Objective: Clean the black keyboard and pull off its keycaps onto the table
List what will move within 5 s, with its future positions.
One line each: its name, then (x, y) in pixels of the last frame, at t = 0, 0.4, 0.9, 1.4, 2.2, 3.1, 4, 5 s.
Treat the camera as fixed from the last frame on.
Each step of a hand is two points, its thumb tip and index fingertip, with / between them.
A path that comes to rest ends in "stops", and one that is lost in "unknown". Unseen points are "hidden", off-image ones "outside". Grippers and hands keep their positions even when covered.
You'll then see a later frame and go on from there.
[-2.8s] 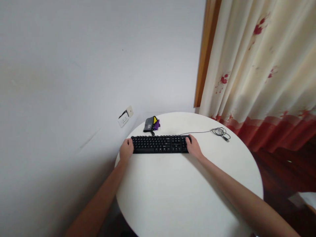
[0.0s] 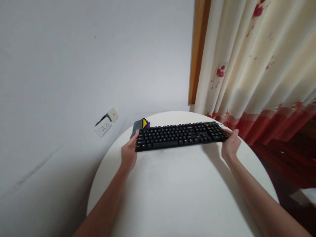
black keyboard: (180, 136) (180, 137) (179, 135) (177, 139) (177, 140) (179, 140) (178, 134) (180, 146)
left hand: (140, 140)/(139, 133) (141, 143)/(139, 133) (137, 141)/(137, 142) (141, 140)/(141, 142) (142, 140)/(142, 146) (143, 141)/(144, 145) (139, 140)/(140, 143) (140, 141)/(144, 146)

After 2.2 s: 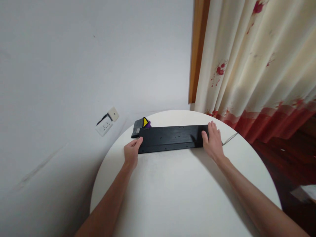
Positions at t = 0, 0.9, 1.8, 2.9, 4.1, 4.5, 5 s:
black keyboard: (177, 138) (179, 138) (178, 133) (180, 144) (184, 150) (184, 150) (187, 149)
left hand: (143, 139)/(142, 145) (144, 139)/(144, 143) (139, 139)/(140, 142) (140, 139)/(145, 145) (143, 141)/(147, 148) (142, 142)/(147, 148) (138, 145)/(142, 144)
right hand: (203, 133)/(208, 123) (146, 158)/(149, 137) (223, 127)/(219, 126) (218, 130)/(215, 139) (211, 137)/(216, 136) (212, 135)/(211, 132) (210, 136)/(208, 134)

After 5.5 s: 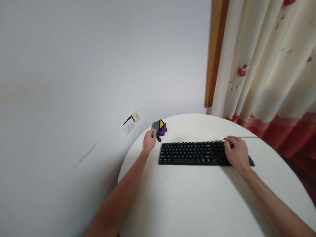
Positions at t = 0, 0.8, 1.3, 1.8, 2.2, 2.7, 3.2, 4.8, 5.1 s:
black keyboard: (201, 153) (201, 153) (201, 153) (201, 153) (201, 153) (201, 153) (201, 153) (212, 159) (212, 159)
gray and yellow cloth: (157, 127) (151, 130) stops
white toothbrush: hidden hidden hidden (164, 127) (164, 127) (166, 128) (177, 125) hidden (217, 138)
left hand: (155, 134)/(155, 129) (159, 133)/(158, 129) (160, 133)/(161, 132) (163, 130)/(161, 132) (164, 129)/(162, 129) (164, 131)/(161, 130) (174, 132)/(173, 134) (172, 145)/(173, 147) (174, 150)/(174, 150)
right hand: (227, 142)/(224, 139) (227, 141)/(223, 140) (227, 141)/(223, 139) (227, 141)/(223, 140) (222, 142)/(219, 142) (220, 145)/(217, 145) (221, 140)/(217, 139) unknown

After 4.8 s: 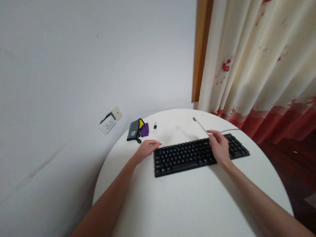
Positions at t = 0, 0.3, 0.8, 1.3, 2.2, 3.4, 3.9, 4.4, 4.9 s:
black keyboard: (200, 154) (200, 154) (203, 161) (204, 161) (204, 161) (203, 162) (202, 162) (199, 159) (197, 159)
white toothbrush: hidden (204, 133) (200, 140) (188, 148) (179, 156) (188, 151) (193, 147) (205, 142) (210, 140)
left hand: (159, 144)/(160, 145) (161, 150)/(162, 149) (162, 160)/(162, 161) (162, 161)/(161, 164) (161, 162)/(161, 164) (161, 165)/(163, 162) (158, 164)/(164, 159) (160, 155)/(160, 158) (161, 153)/(158, 158)

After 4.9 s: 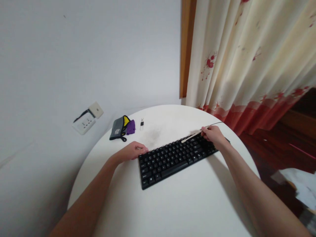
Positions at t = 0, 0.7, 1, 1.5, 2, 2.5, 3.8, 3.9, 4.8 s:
white toothbrush: (196, 134) (202, 130) (204, 128) (219, 125) (219, 124) (220, 123) (152, 154) (157, 152) (199, 134)

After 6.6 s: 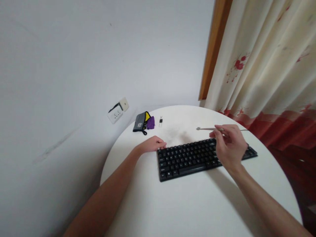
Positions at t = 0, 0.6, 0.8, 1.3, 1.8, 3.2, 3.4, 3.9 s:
white toothbrush: (214, 129) (176, 152) (172, 155) (176, 153) (182, 152) (177, 154) (180, 153) (190, 149)
right hand: (216, 130)/(215, 128) (185, 148)/(185, 148) (179, 152)/(180, 152) (185, 148)/(186, 151) (192, 147)/(193, 150) (186, 149)/(187, 153) (189, 148)/(190, 152) (199, 144)/(199, 147)

